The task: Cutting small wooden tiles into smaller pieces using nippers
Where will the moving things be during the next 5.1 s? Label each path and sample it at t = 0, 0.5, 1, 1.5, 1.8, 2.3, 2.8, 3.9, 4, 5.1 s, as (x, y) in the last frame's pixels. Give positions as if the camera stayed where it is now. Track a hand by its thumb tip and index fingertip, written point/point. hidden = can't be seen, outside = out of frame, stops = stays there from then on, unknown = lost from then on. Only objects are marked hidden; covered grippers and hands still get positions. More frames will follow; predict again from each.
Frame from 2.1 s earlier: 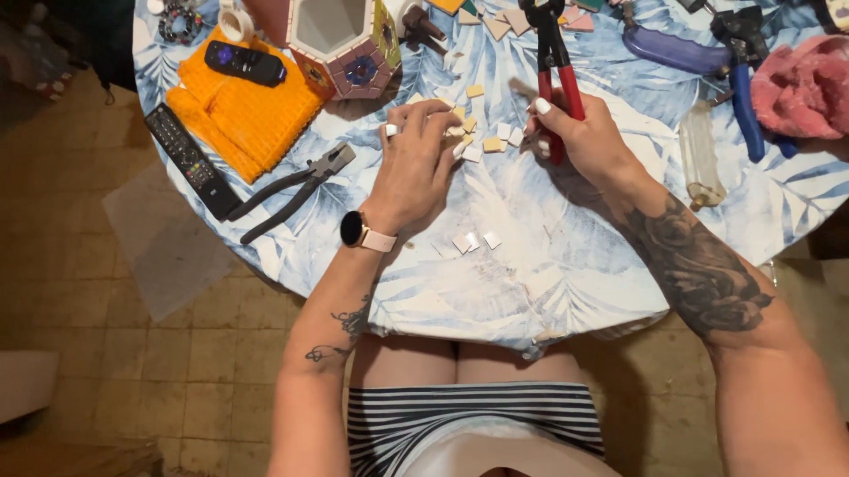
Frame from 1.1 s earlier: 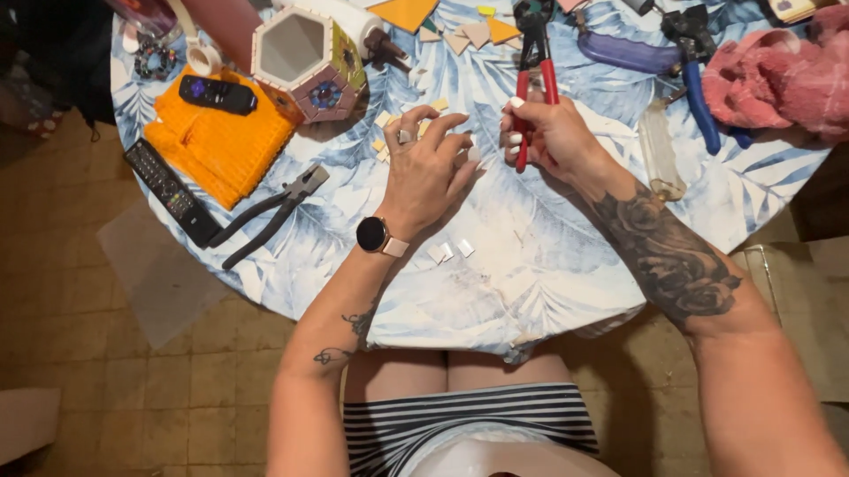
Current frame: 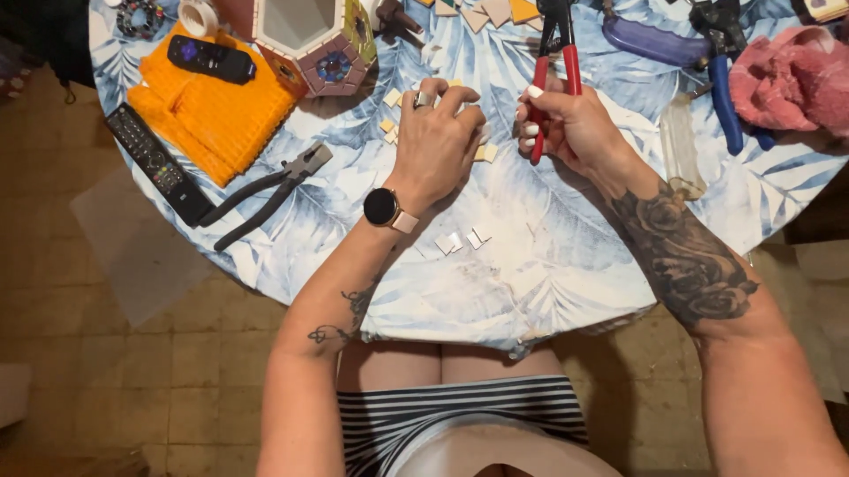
red-handled tile nippers: (557, 54) (554, 52) (549, 53) (547, 54) (550, 55) (547, 44) (567, 94) (558, 102) stops
small yellow square tile: (482, 152) (482, 152) (482, 152) (476, 145) (473, 141) (436, 159) (414, 158) stops
left hand: (481, 126)/(477, 124) (447, 122)/(451, 126) (425, 124)/(432, 113) (480, 150)/(474, 139) (468, 141)/(469, 144) (435, 156)/(432, 159) (379, 116)/(389, 97) (373, 130)/(370, 122) (372, 130)/(373, 127) (404, 140)/(392, 125)
right hand: (533, 94)/(526, 96) (527, 90)/(523, 93) (526, 93)/(521, 98) (525, 93)/(519, 98) (526, 93)/(520, 96) (527, 77)/(539, 88) (555, 128)/(588, 74) (454, 58)/(442, 33) (455, 50)/(441, 47) (458, 49)/(460, 45)

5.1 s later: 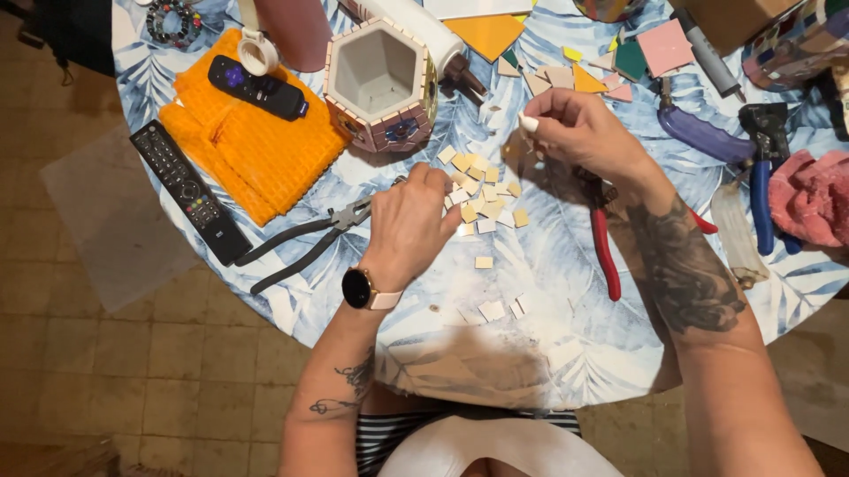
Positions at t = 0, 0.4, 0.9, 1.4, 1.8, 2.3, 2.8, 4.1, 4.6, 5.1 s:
small cream square tile: (520, 217) (520, 217) (517, 202) (514, 186) (537, 152) (512, 191) hidden hidden hidden hidden
left hand: (455, 209)/(443, 190) (442, 200)/(428, 188) (445, 208)/(432, 194) (439, 208)/(430, 185) (463, 221)/(463, 194) (460, 211)/(465, 197) (459, 204)/(458, 190) (428, 200)/(424, 191) (428, 195)/(428, 174) (412, 184)/(416, 170)
right hand: (525, 125)/(525, 118) (545, 130)/(528, 121) (514, 224)/(522, 205) (525, 196)/(526, 185) (539, 160)/(514, 147) (519, 194)/(515, 182) (501, 202)/(498, 186) (507, 198)/(474, 163) (491, 195)/(479, 169) (492, 194)/(483, 177)

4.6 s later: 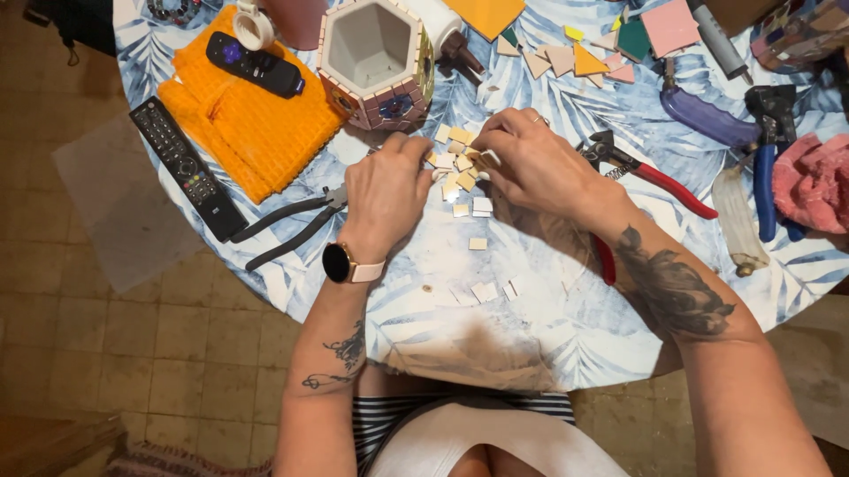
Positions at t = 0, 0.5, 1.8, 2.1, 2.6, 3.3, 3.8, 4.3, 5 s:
small yellow square tile: (478, 244) (478, 244) (478, 244) (477, 240) (468, 213) hidden hidden hidden hidden
left hand: (427, 173)/(428, 153) (411, 162)/(415, 148) (449, 246)/(430, 247) (452, 266)/(439, 265) (441, 226)/(441, 220) (448, 261)/(458, 259) (456, 273)/(473, 247) (466, 250)/(475, 213) (502, 306)/(522, 256)
right hand: (492, 175)/(480, 148) (493, 175)/(485, 157) (547, 212)/(546, 204) (487, 250)/(492, 236) (483, 213)/(492, 224) (515, 166)/(511, 161) (525, 209)/(519, 203) (511, 202)/(501, 182) (590, 235)/(633, 231)

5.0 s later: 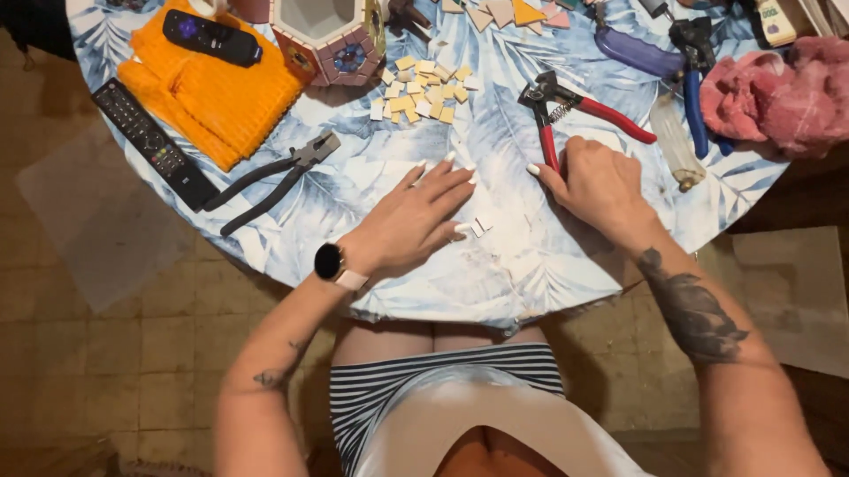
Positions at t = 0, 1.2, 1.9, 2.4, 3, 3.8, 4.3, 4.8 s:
red-handled tile nippers: (564, 115) (622, 143) (575, 127) (521, 107) (508, 132) (503, 140) stops
small white tile piece: (431, 236) (431, 236) (442, 237) (452, 148) (432, 132) (436, 142) (439, 147) (439, 157)
left hand: (461, 226)/(475, 183) (418, 209)/(424, 185) (436, 257)/(429, 257) (448, 165)/(451, 149) (418, 147)/(425, 127) (431, 154)/(430, 136) (434, 160)/(436, 142) (438, 172)/(431, 176)
right hand: (537, 171)/(574, 165) (625, 192)/(630, 195) (579, 165)/(574, 148) (532, 134)/(518, 111) (541, 156)/(525, 128) (534, 163)/(517, 126) (531, 161)/(518, 128) (532, 164)/(525, 133)

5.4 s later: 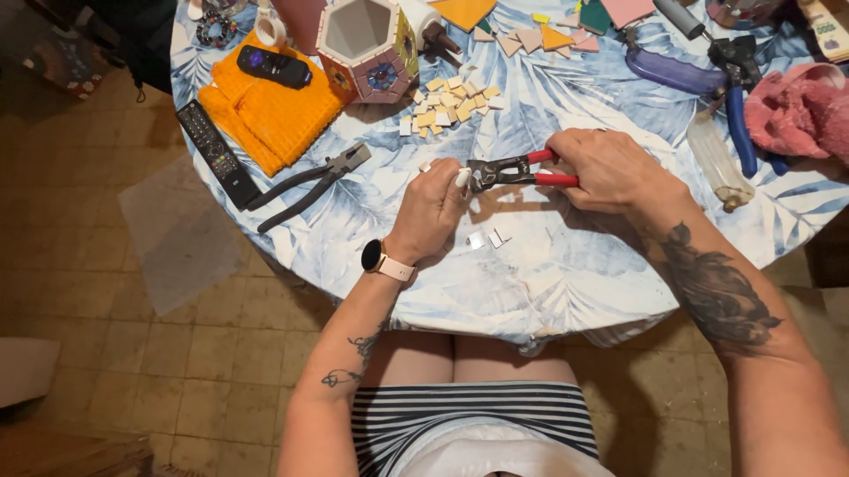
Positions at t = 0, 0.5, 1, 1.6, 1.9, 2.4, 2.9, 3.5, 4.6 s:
right hand: (556, 179)/(558, 156) (557, 182)/(545, 149) (558, 184)/(542, 148) (561, 186)/(544, 149) (562, 187)/(546, 151) (557, 183)/(548, 159) (558, 186)/(542, 151) stops

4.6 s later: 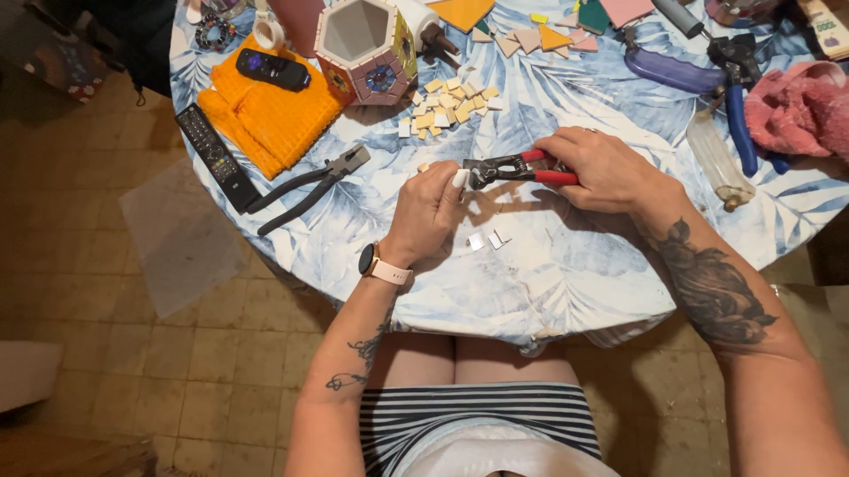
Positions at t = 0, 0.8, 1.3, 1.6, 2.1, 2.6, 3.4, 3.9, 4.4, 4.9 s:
right hand: (557, 187)/(535, 150) (547, 177)/(551, 163) (555, 188)/(540, 154) (552, 190)/(536, 152) (554, 190)/(538, 155) (550, 179)/(546, 160) (554, 184)/(537, 148) (555, 184)/(539, 150) (551, 187)/(542, 160) (554, 185)/(544, 160)

